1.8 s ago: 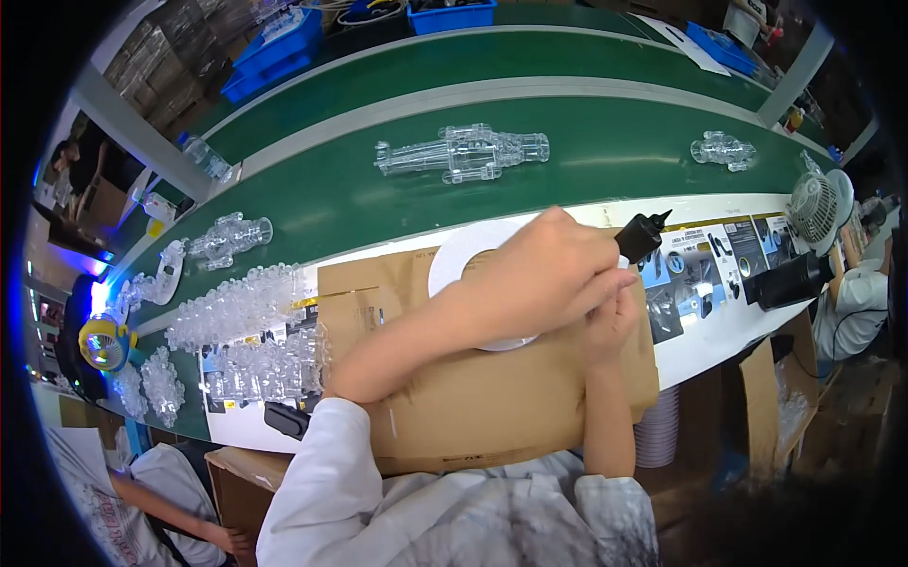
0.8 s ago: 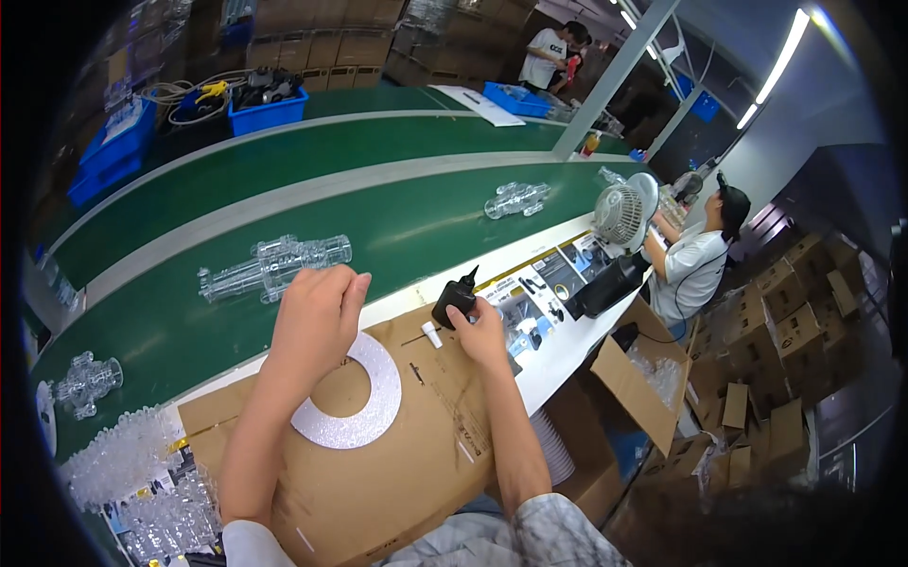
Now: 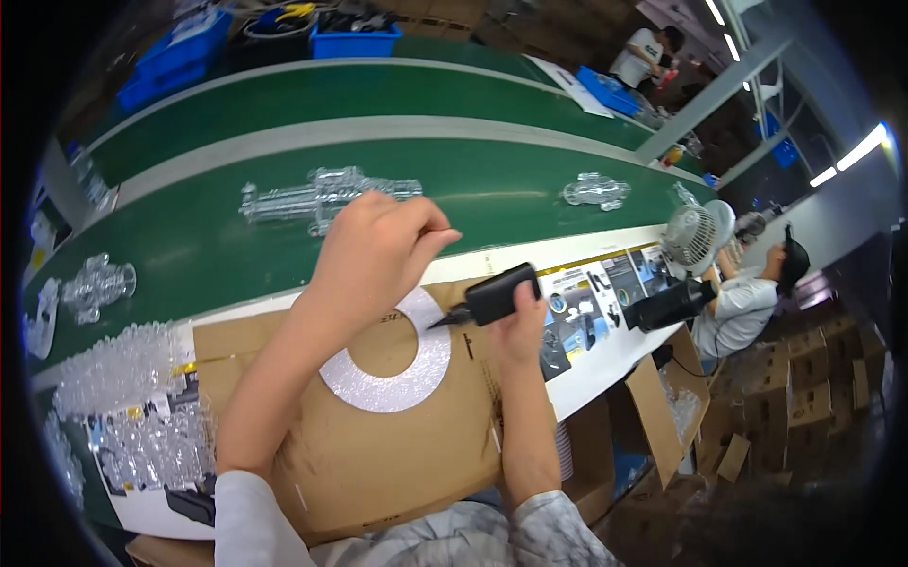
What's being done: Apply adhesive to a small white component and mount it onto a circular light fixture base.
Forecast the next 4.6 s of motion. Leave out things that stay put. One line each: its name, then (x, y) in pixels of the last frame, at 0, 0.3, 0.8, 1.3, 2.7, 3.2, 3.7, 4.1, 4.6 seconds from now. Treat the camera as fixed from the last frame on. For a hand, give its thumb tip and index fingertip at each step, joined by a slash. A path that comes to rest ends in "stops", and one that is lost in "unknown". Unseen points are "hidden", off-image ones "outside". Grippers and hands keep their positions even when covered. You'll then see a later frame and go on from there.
black glue bottle: (497, 296) (497, 283) (463, 297) (456, 296) (478, 296) (473, 294) (478, 296) (454, 297) (447, 298)
left hand: (446, 234)/(431, 233) (440, 231)/(421, 235) (440, 246)/(424, 242) (440, 249)/(420, 248) stops
right hand: (523, 280)/(506, 265) (513, 285)/(505, 270) (458, 292)/(468, 282) (453, 288)/(463, 280) (479, 279)/(489, 270) (473, 275)/(484, 269) (476, 278)/(487, 269) (448, 282)/(457, 272) (440, 285)/(448, 276)

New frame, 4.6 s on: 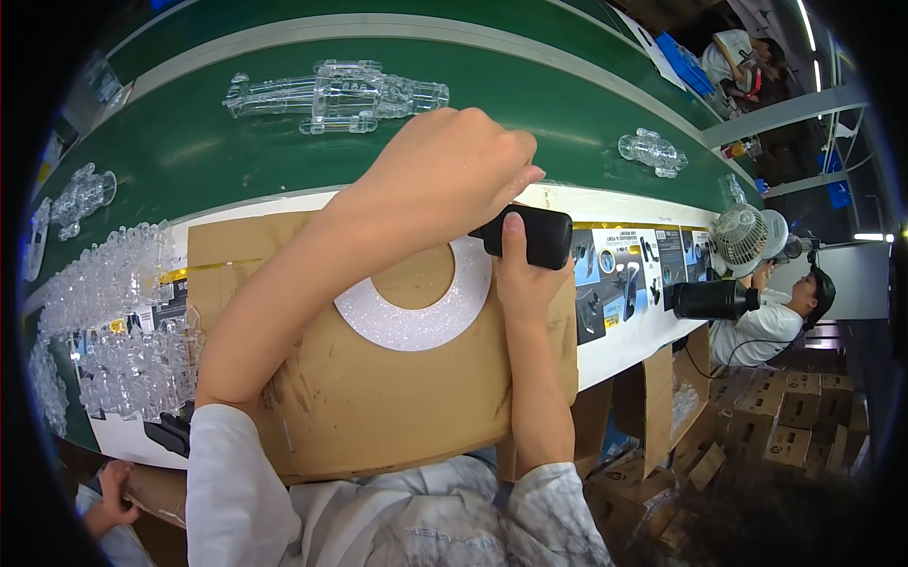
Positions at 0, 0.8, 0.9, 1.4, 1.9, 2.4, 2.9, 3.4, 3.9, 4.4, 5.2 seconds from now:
black glue bottle: (525, 235) (540, 230) (540, 231) (536, 230) (564, 243) (564, 271) (554, 279) (546, 278) (569, 276) (566, 280) (570, 288)
left hand: (522, 174)/(494, 171) (515, 178)/(495, 170) (515, 179)/(496, 170) (515, 179)/(495, 170) (524, 175)/(496, 165) (522, 180)/(499, 170) (520, 185)/(501, 176) (518, 186)/(498, 175) (525, 194)/(505, 183) (529, 195)/(489, 189) (528, 195)/(497, 184)
right hand: (507, 217)/(515, 209) (528, 209)/(537, 210) (528, 208)/(535, 212) (524, 208)/(530, 212) (569, 224)/(556, 204) (643, 262)/(594, 249) (626, 254)/(584, 272) (616, 250)/(578, 271) (628, 247)/(600, 264) (629, 255)/(596, 272) (622, 253)/(598, 276)

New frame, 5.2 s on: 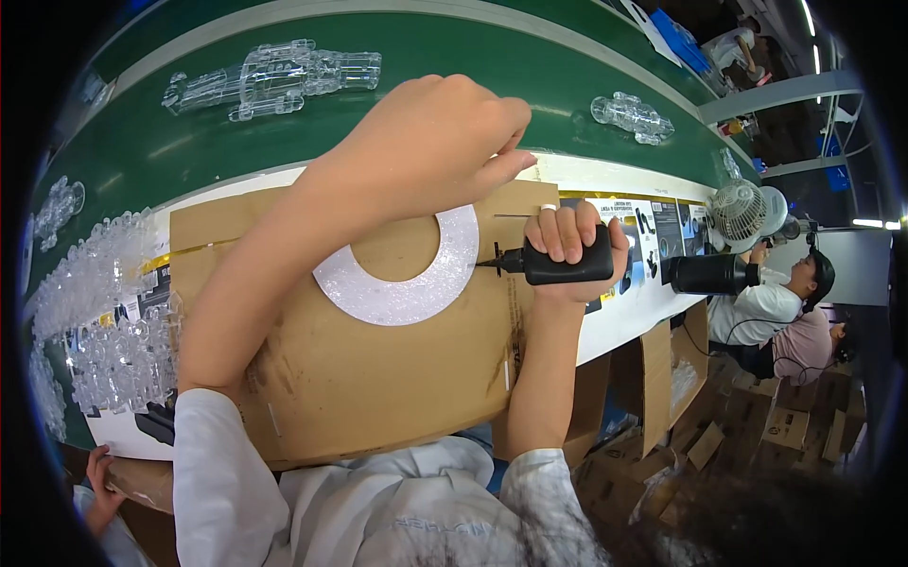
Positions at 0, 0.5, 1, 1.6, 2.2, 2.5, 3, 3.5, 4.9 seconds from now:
black glue bottle: (563, 257) (554, 255) (551, 257) (532, 253) (504, 273) (505, 272) (505, 272) (509, 278) (475, 308)
right hand: (617, 219)/(592, 243) (609, 220)/(585, 243) (610, 220)/(582, 242) (594, 220)/(562, 242) (565, 226)/(534, 257) (565, 226)/(534, 257) (567, 226)/(534, 257) (562, 220)/(537, 256) (543, 251)/(508, 289)

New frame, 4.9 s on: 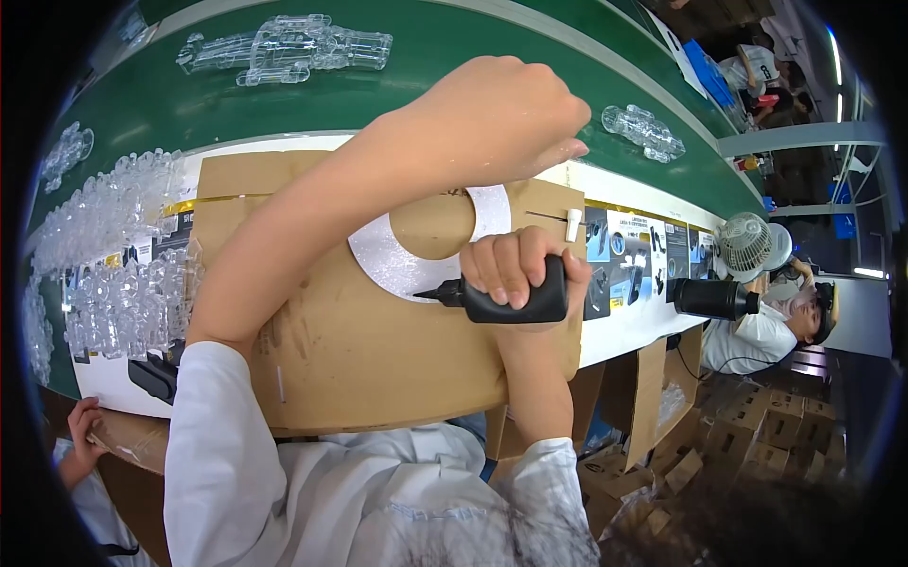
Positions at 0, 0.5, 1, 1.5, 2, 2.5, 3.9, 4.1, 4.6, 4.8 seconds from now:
black glue bottle: (511, 292) (509, 284) (507, 277) (494, 272) (499, 272) (610, 242) (525, 198) (514, 189) stops
flat white ring: (430, 228) (430, 228) (430, 228) (430, 228) (430, 228) (427, 214) (452, 71) stops
left hand: (569, 149)/(537, 134) (578, 150)/(540, 132) (574, 149)/(538, 133) (579, 154)/(538, 137) (538, 153)/(510, 137) (419, 161)/(423, 145) (626, 111)/(609, 98) (642, 118)/(598, 106) (644, 152)/(612, 130) (639, 210)/(630, 188)

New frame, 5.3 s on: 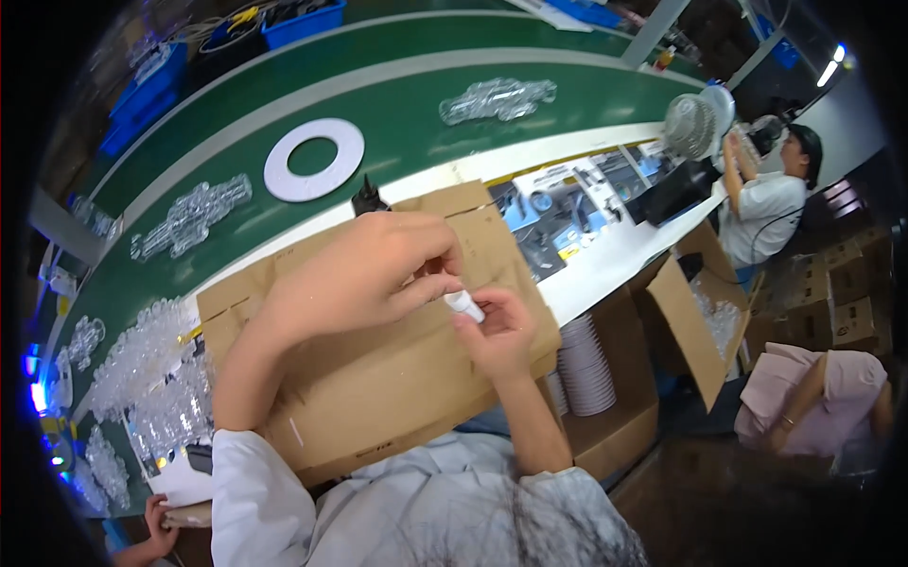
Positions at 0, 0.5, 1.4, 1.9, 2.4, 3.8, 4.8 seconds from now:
small white plastic cap: (464, 305) (453, 321) (441, 312) (456, 309) (458, 314) (463, 316) (468, 312)
left hand: (445, 283)/(433, 271) (425, 339)/(415, 320) (422, 333)/(416, 307) (414, 316)/(421, 302) (412, 326)/(432, 303) (412, 324)/(441, 297) (438, 319)/(449, 291)
right hand: (447, 314)/(463, 292) (436, 339)/(452, 317) (429, 329)/(438, 311) (435, 323)/(442, 308) (443, 330)/(448, 311) (447, 326)/(453, 308) (461, 326)/(465, 304)

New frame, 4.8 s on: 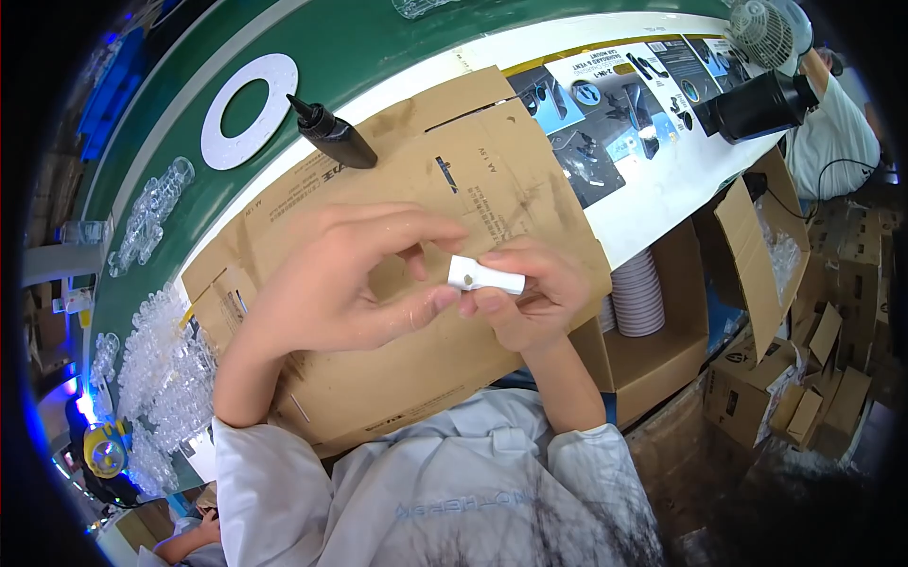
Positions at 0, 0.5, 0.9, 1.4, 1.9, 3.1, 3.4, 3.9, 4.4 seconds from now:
small white plastic cap: (484, 278) (444, 256) (466, 258) (480, 268) (491, 269) (495, 275) (511, 271) (504, 274) (510, 268)
left hand: (440, 285)/(455, 241) (417, 278)/(436, 245) (421, 266)/(435, 235) (417, 291)/(415, 273) (429, 275)/(430, 261) (437, 295)/(449, 279) (448, 281)/(448, 273) (453, 293)/(455, 286) (451, 285)/(458, 276)
right hand: (478, 286)/(482, 255) (460, 271)/(468, 244) (461, 264)/(470, 237) (467, 276)/(479, 250) (501, 276)/(490, 252) (507, 275)/(485, 254) (545, 266)/(496, 252) (518, 275)/(492, 255) (531, 278)/(495, 256)

